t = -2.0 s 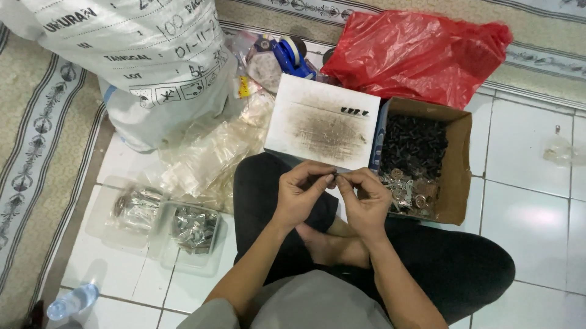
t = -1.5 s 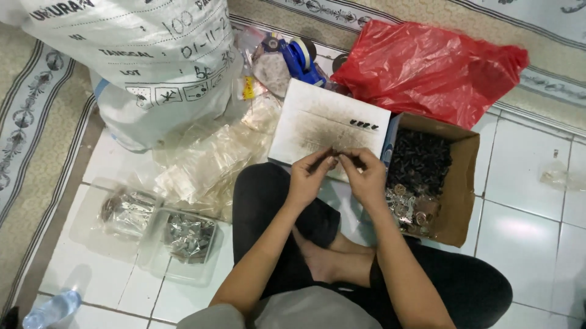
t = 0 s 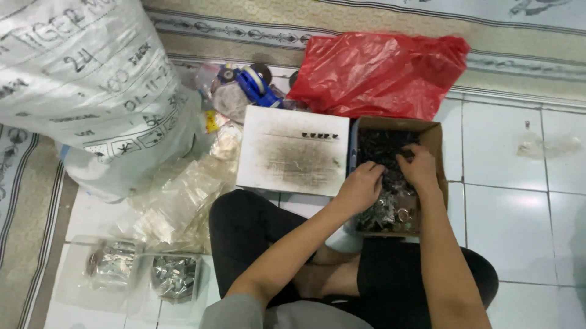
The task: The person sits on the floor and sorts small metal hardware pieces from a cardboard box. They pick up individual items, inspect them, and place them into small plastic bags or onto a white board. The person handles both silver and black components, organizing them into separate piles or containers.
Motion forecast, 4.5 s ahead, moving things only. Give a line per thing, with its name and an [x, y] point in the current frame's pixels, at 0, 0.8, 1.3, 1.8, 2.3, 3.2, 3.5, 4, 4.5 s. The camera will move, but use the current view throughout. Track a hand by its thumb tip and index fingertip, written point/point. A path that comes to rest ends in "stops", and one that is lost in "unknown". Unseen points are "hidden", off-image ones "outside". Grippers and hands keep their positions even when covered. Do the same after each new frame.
small black clip: hidden hidden hidden hidden hidden [362, 196] [316, 201] stops
left hand: [381, 177]/[384, 169] [391, 158]/[389, 163] [403, 165]/[398, 170] [404, 167]/[402, 173] [404, 178]/[399, 186] [319, 194]/[322, 187] [299, 206]/[302, 195] [306, 205]/[309, 198] [312, 206]/[316, 202]
right hand: [398, 155]/[403, 148] [408, 175]/[406, 170] [408, 171]/[408, 174] [410, 180]/[406, 188] [410, 184]/[406, 189] [365, 198]/[362, 195] [320, 204]/[319, 200] [319, 204]/[318, 203] [317, 208]/[317, 208]

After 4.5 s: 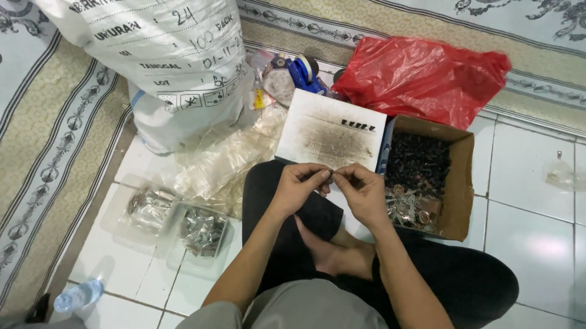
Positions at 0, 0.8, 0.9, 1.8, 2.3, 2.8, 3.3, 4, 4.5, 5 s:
small black clip: [331, 173] [331, 170] [332, 163] [330, 119] [330, 120] [338, 120] stops
left hand: [328, 173]/[332, 171] [328, 170]/[332, 167] [328, 165]/[332, 161] [327, 131]/[326, 116] [326, 134]/[327, 120] [365, 146]/[369, 135] [418, 178]/[416, 177] [426, 178]/[428, 178] [421, 184]/[424, 187] [423, 181]/[422, 189]
right hand: [333, 174]/[333, 174] [333, 172]/[334, 171] [334, 165]/[335, 163] [335, 125]/[336, 122] [333, 127]/[334, 121] [388, 132]/[390, 126] [422, 182]/[423, 175] [432, 183]/[428, 180] [425, 191]/[421, 195] [424, 191]/[422, 195]

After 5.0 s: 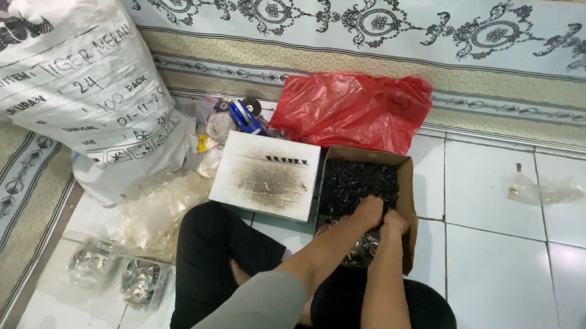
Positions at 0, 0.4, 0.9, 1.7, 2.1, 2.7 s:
small black clip: hidden hidden [270, 223] [231, 244] [237, 231] [249, 179]
left hand: [376, 209]/[375, 217] [344, 205]/[344, 193] [228, 224]/[238, 213] [220, 248]/[226, 240] [235, 232]/[239, 225] [233, 191]/[236, 176]
right hand: [387, 217]/[387, 221] [380, 202]/[383, 202] [272, 225]/[273, 219] [237, 244]/[238, 243] [236, 231]/[239, 230] [253, 181]/[254, 177]

